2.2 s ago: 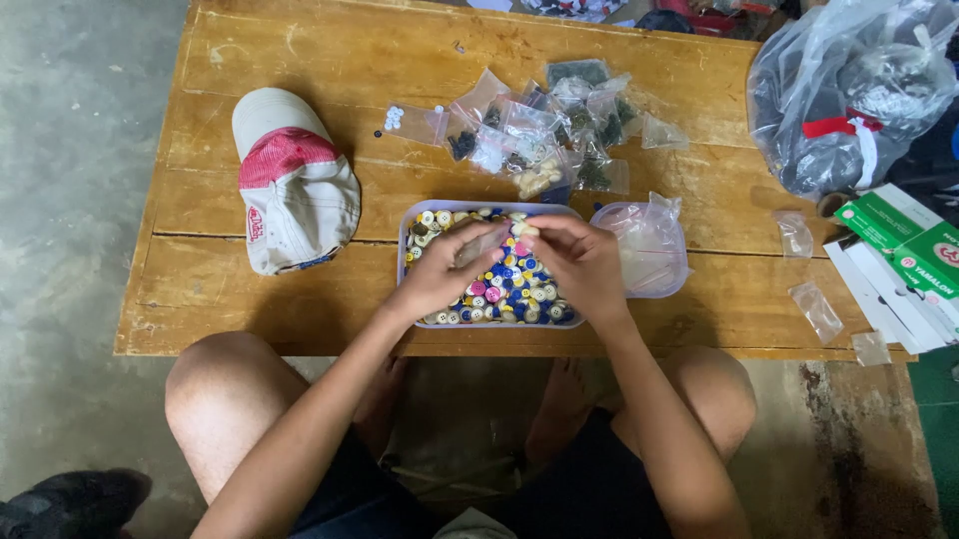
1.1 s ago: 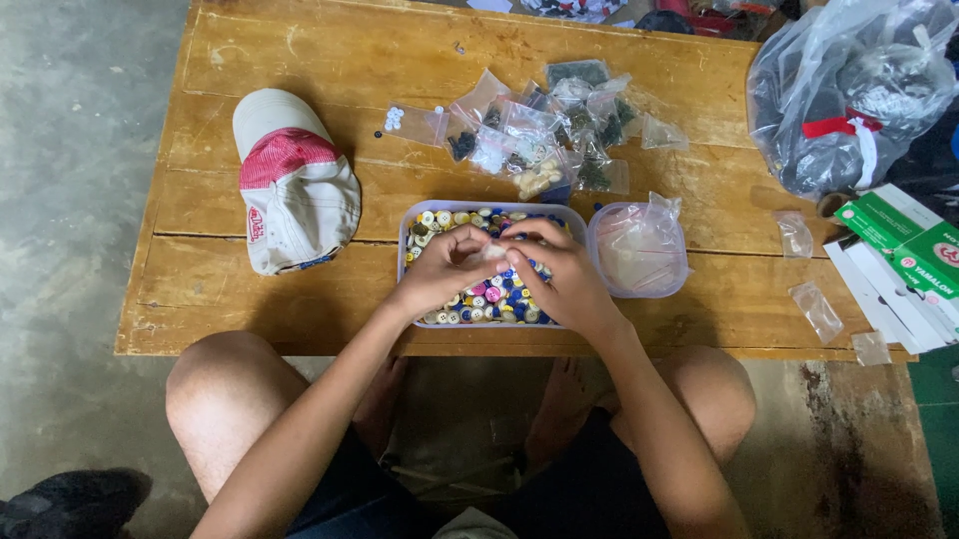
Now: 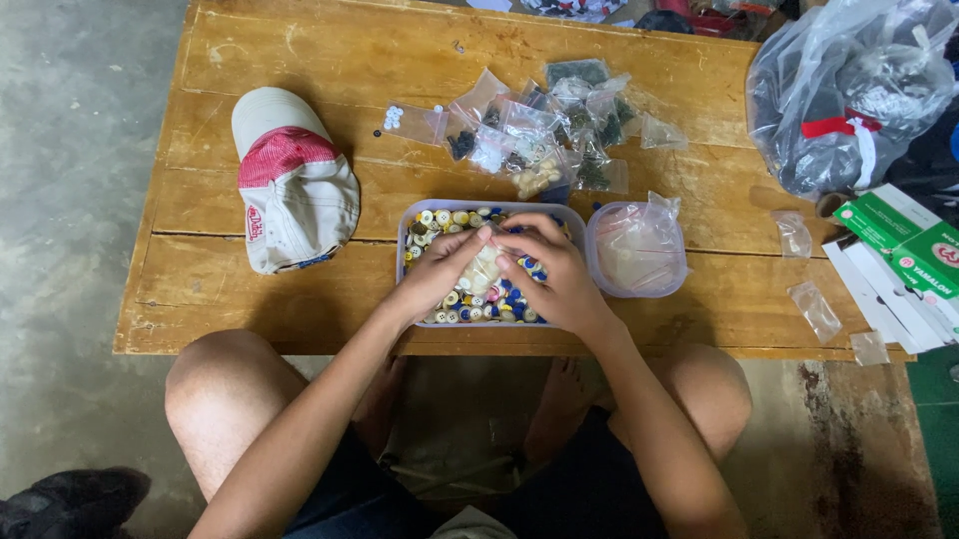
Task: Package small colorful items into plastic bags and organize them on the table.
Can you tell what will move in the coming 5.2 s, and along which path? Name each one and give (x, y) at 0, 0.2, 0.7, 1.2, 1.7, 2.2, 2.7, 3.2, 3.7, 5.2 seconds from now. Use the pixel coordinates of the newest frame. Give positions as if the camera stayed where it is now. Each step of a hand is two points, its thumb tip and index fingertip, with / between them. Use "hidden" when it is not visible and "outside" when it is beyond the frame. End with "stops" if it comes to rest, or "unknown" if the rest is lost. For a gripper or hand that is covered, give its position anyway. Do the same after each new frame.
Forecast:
small clear bag of cream buttons: (481, 268) (483, 268) (549, 159) (535, 178) (545, 181) stops
small clear zip bag: hidden hidden hidden hidden hidden hidden (509, 251) (498, 243) (497, 228) (496, 250)
left hand: (493, 227)/(517, 235) (500, 239)/(512, 241) (480, 242)/(487, 229) (490, 273)/(492, 261) (488, 285)/(488, 272) (484, 269)/(486, 257) (497, 246)/(499, 236) (490, 233)/(492, 223) (471, 229)/(463, 219) (503, 272)/(510, 225)
right hand: (501, 257)/(491, 239) (501, 253)/(500, 238) (562, 161)/(572, 157) (551, 183)/(554, 173) (618, 246)/(622, 236) (613, 239)/(610, 233) (540, 230)/(529, 212) (511, 244)/(515, 223) (525, 238)/(523, 227) (517, 247)/(518, 235)

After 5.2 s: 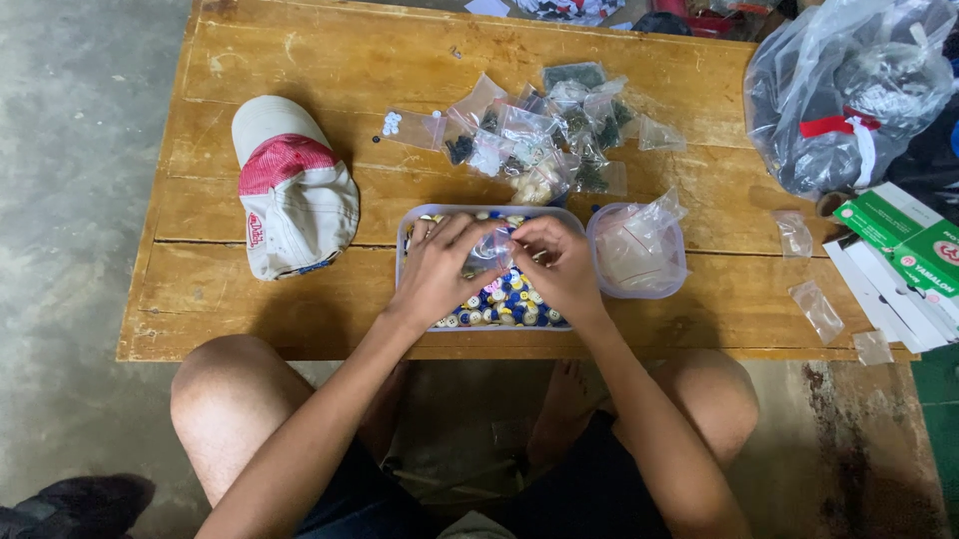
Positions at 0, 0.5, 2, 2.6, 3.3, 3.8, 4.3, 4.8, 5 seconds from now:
small clear zip bag: (490, 250) (486, 254) (483, 249) (502, 263) (475, 247) (472, 243) (470, 242) (472, 236) (480, 242)
cream button: hidden hidden hidden hidden (497, 272) (497, 253) (497, 251) (516, 223) (506, 232)
left hand: (497, 272)/(502, 225) (489, 272)/(499, 228) (503, 265)/(500, 223) (508, 263)/(506, 282) (489, 229)/(484, 248) (486, 226)/(491, 234) (484, 224)/(483, 222) (488, 257)/(478, 222) (494, 267)/(491, 224)
right hand: (510, 247)/(511, 236) (498, 252)/(504, 246) (503, 245)/(498, 227) (496, 296)/(504, 283) (499, 278)/(490, 269) (504, 258)/(490, 240) (502, 257)/(493, 239) (517, 232)/(517, 218) (511, 241)/(509, 225)

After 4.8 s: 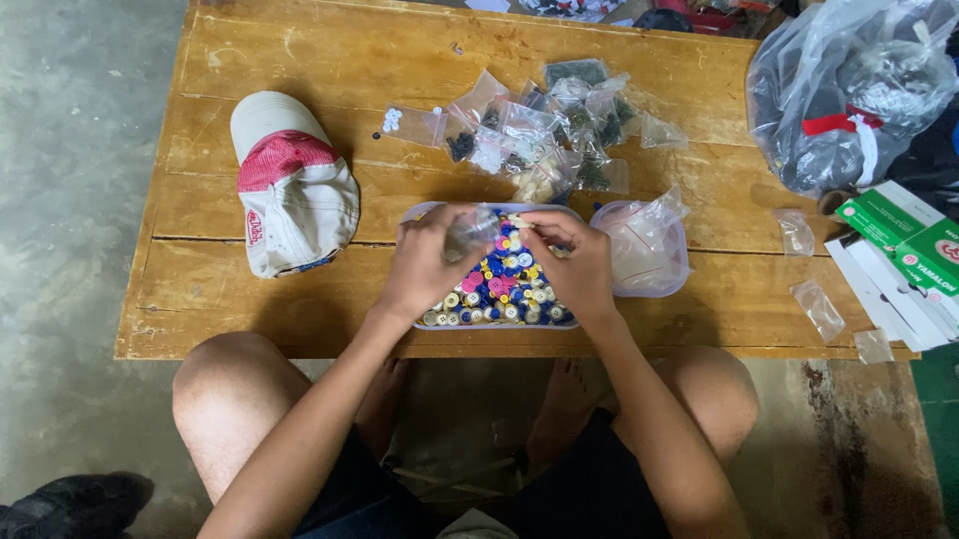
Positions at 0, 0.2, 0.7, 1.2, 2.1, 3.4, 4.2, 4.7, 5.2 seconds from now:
small clear zip bag: (472, 234) (481, 240) (466, 216) (469, 219) (457, 235) (455, 241) (475, 250) (469, 245) (455, 251)
left hand: (488, 254)/(478, 220) (495, 265)/(491, 221) (479, 217)/(483, 224) (477, 217)/(477, 221) (496, 241)/(495, 229) (493, 239)/(497, 229) (503, 251)/(509, 244) (492, 238)/(496, 241) (460, 212)/(478, 244)
right hand: (518, 230)/(518, 215) (511, 239)/(510, 222) (528, 256)/(521, 244) (511, 264)/(515, 237) (501, 247)/(500, 222) (516, 235)/(508, 217) (504, 239)/(501, 228) (533, 226)/(515, 218) (553, 257)/(537, 242)

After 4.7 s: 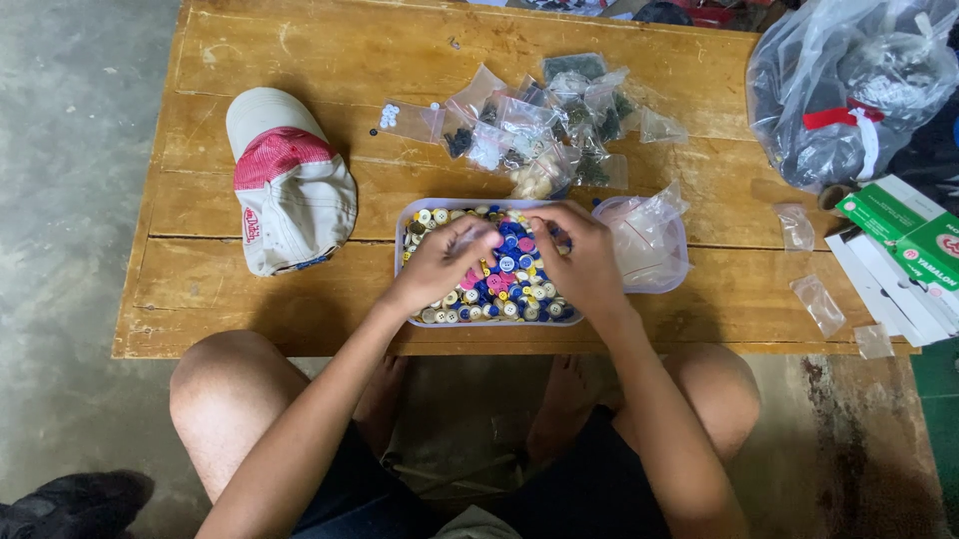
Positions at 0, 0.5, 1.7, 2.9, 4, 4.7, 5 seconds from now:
small clear zip bag: (469, 240) (455, 246) (466, 243) (478, 248) (423, 208) (425, 205) (444, 221)
left hand: (493, 232)/(497, 236) (460, 206)/(478, 239) (492, 246)/(494, 235) (486, 270)/(488, 224) (428, 189)/(432, 187) (456, 204)/(434, 197) (469, 241)/(453, 227)
right hand: (534, 220)/(516, 212) (554, 251)/(538, 236) (508, 241)/(498, 224) (503, 246)/(496, 238) (470, 314)/(466, 313) (472, 312)/(468, 295) (475, 280)/(467, 277)

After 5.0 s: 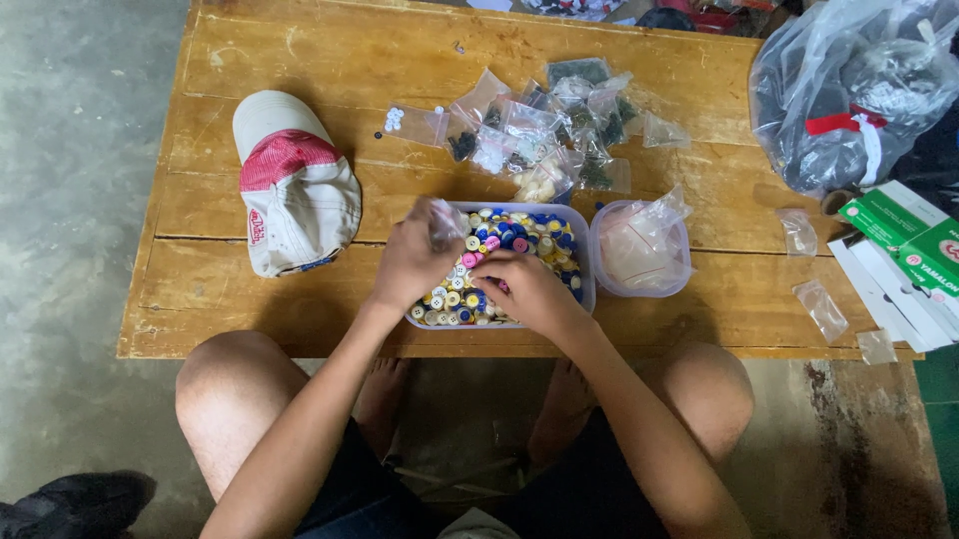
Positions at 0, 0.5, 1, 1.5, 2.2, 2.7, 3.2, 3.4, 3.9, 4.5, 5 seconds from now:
small clear zip bag: (445, 223) (458, 267) (458, 269) (461, 254) (456, 248) (455, 243) (451, 240) stops
cream buttons: hidden hidden hidden (488, 253) (486, 244) (490, 234) (497, 232) (498, 230) (501, 228) (488, 227) (487, 230)
left hand: (470, 243)/(454, 229) (448, 281)/(449, 271) (450, 281)/(462, 270) (456, 273)/(481, 255) (470, 255)/(483, 248) (483, 249)/(489, 237) (488, 238)/(486, 229) (489, 238)/(486, 227) (482, 226)/(479, 226) (482, 228)/(483, 211) (485, 232)/(487, 222)
right hand: (476, 282)/(468, 279) (475, 285)/(470, 274) (477, 279)/(473, 271) (491, 257)/(484, 243) (490, 255)/(485, 237) (498, 246)/(495, 228) (498, 244)/(498, 225) (498, 242)/(497, 225) (502, 239)/(504, 223) (505, 237)/(501, 234) (500, 243)/(490, 232)

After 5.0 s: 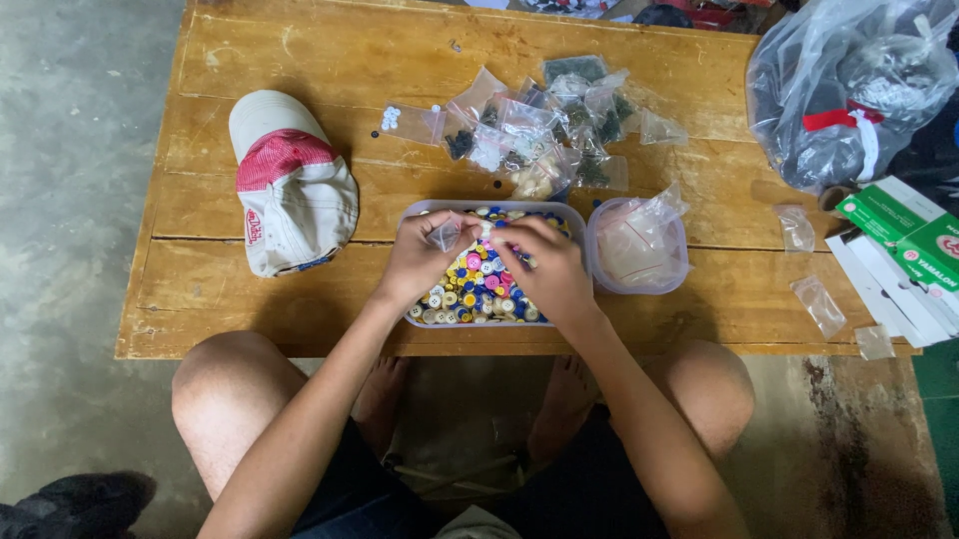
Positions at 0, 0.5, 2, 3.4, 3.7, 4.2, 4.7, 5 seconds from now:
small clear zip bag: (444, 235) (453, 242) (469, 260) (440, 214) (443, 216) (452, 222) (458, 227) (465, 230)
cream button: hidden hidden hidden hidden hidden hidden (537, 265) (518, 257)
left hand: (483, 231)/(486, 221) (486, 237)/(493, 225) (493, 273)/(483, 266) (463, 216)/(456, 220) (480, 220)/(453, 214) (489, 231)/(456, 225) (488, 243)/(465, 219) (492, 244)/(468, 217)
right hand: (499, 241)/(489, 231) (497, 242)/(495, 219) (488, 264)/(474, 250) (481, 275)/(483, 267) (542, 246)/(533, 247) (524, 281)/(539, 259) (526, 278)/(529, 261) (521, 259)/(519, 254)

